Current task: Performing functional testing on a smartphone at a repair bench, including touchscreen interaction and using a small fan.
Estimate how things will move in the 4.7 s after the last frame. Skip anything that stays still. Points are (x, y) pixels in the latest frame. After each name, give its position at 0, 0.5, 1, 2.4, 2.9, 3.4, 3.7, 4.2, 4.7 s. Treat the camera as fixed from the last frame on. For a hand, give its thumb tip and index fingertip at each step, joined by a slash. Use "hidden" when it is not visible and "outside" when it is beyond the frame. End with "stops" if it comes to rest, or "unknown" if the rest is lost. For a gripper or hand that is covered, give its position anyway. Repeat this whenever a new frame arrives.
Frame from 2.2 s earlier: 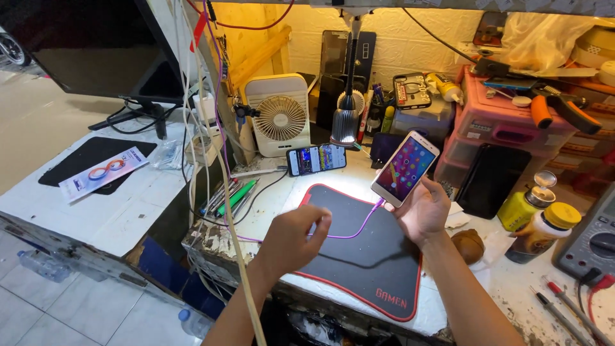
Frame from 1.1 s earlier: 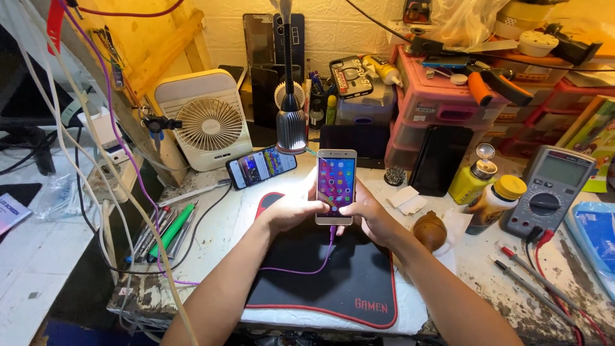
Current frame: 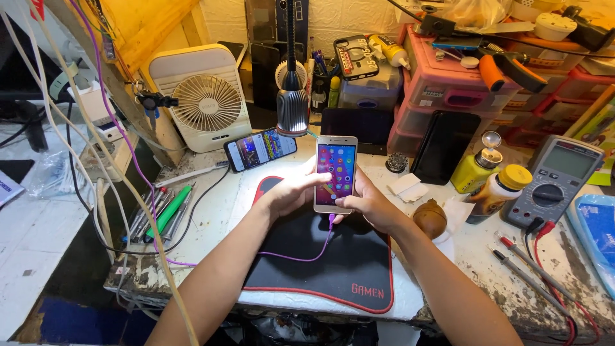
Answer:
left hand: (335, 178)/(334, 148) (325, 164)/(335, 151) (321, 160)/(339, 162) (321, 160)/(337, 156) (324, 160)/(338, 155) stops

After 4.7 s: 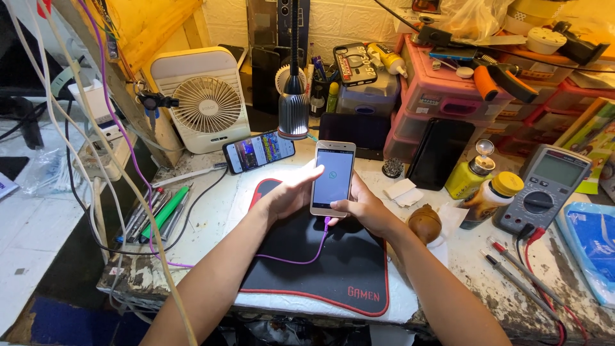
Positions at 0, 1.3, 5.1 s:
left hand: (327, 165)/(334, 156) (324, 166)/(330, 153) outside
right hand: (331, 204)/(331, 165) (347, 176)/(334, 164) (325, 207)/(321, 171)

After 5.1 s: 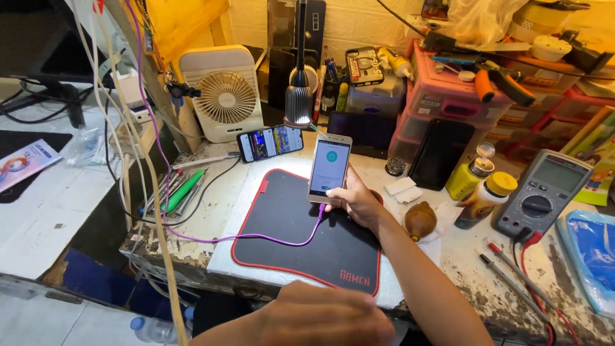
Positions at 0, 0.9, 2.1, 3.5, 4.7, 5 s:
left hand: outside/(379, 329) (329, 132)/(354, 145) (325, 138)/(351, 151) (329, 137)/(348, 148) stops
right hand: (326, 193)/(327, 160) (333, 184)/(331, 167) (325, 189)/(326, 172) stops

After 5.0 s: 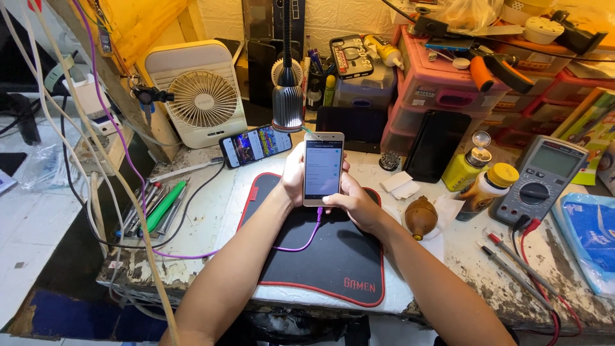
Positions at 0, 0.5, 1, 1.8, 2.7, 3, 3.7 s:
right hand: (322, 199)/(318, 177) (322, 199)/(318, 178) (322, 198)/(319, 179) (321, 199)/(319, 180) (321, 198)/(319, 180) (322, 200)/(320, 182) (333, 168)/(324, 187)

